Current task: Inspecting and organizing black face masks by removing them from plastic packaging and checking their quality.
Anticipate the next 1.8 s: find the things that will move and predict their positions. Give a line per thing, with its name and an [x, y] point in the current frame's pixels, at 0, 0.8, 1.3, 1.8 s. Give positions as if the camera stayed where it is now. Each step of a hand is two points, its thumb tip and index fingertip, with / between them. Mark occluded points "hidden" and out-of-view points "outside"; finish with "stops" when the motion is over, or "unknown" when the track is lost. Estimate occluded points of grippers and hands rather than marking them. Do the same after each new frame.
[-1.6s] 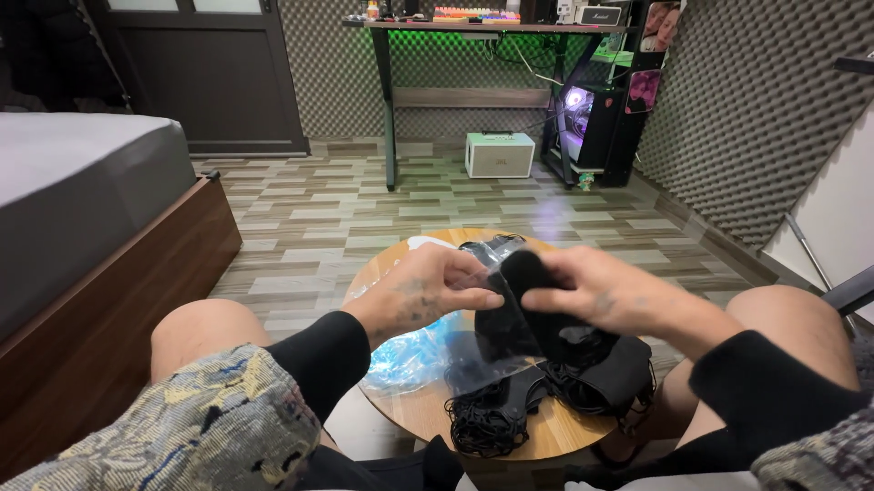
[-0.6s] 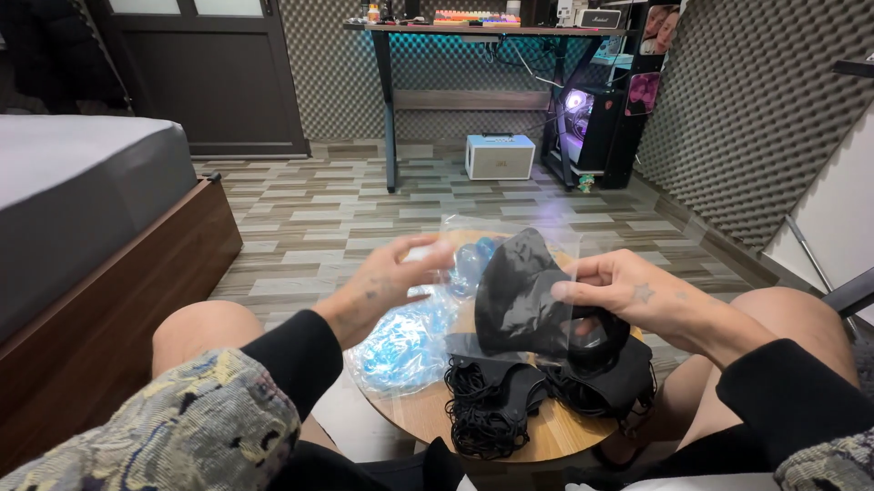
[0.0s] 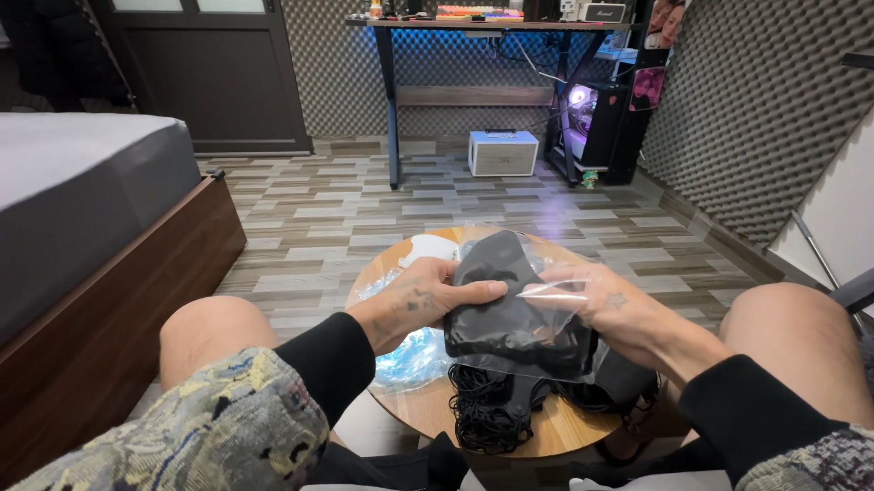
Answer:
black mask in clear plastic bag: [513, 308] [478, 270] [509, 277] [539, 267]
left hand: [510, 291]/[496, 291] [470, 253]/[464, 261] [504, 270]/[504, 264] [504, 273]/[504, 279]
right hand: [525, 294]/[524, 299] [589, 338]/[571, 336] [529, 314]/[516, 319] [579, 294]/[569, 302]

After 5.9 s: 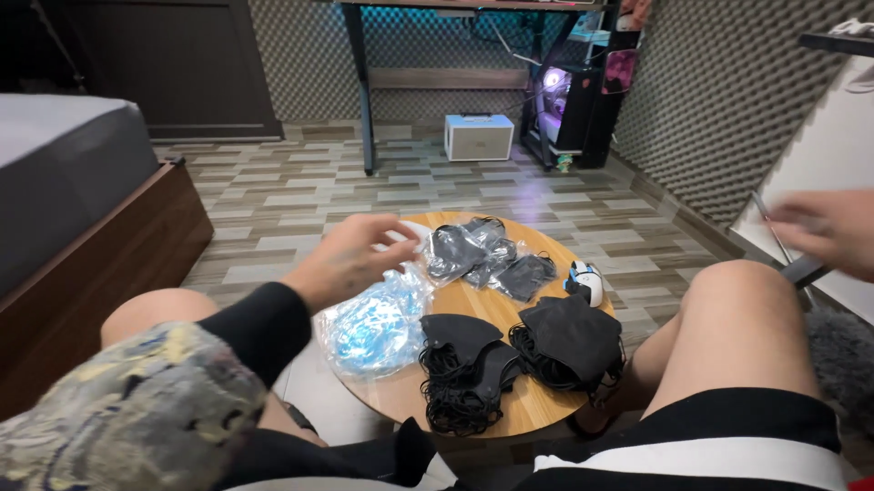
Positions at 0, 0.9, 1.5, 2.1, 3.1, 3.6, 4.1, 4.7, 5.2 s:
small stack of black masks: [456, 344] [463, 343] [446, 318] [463, 361] [453, 374] stops
black folded face mask: hidden hidden hidden hidden [488, 344] [460, 313] [428, 296] stops
left hand: [418, 244]/[420, 250] [444, 318]/[447, 317] [428, 346]/[432, 341] [426, 342]/[429, 337] [426, 339]/[428, 333] [468, 302]/[464, 314] [419, 282]/[432, 294] stops
right hand: [730, 225]/[718, 217] [480, 329]/[499, 310] [468, 322]/[487, 296] [487, 364]/[501, 344] [509, 317]/[501, 318] [482, 295]/[469, 299] [487, 351]/[487, 332] [488, 380]/[488, 352] [502, 355]/[507, 347]

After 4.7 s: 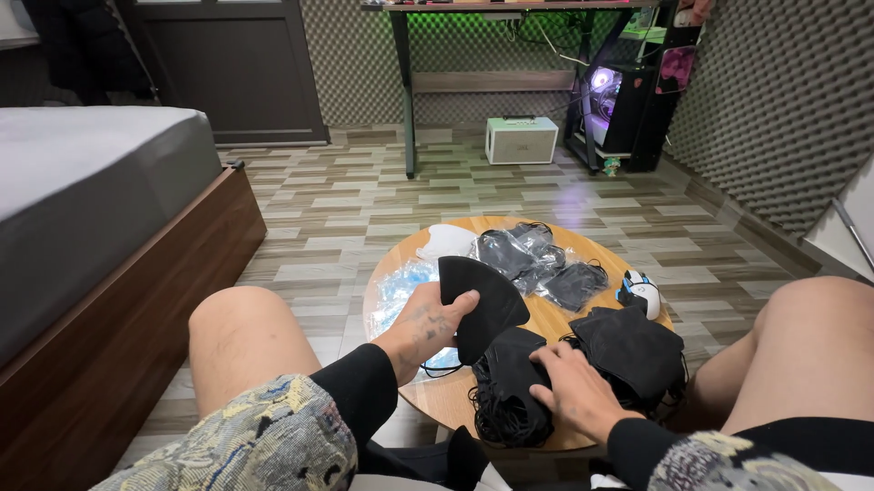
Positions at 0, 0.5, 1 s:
black folded face mask: [519, 366] [528, 374] [543, 348]
right hand: [534, 389]/[534, 361] [549, 365]/[555, 357] [560, 322]/[560, 317]

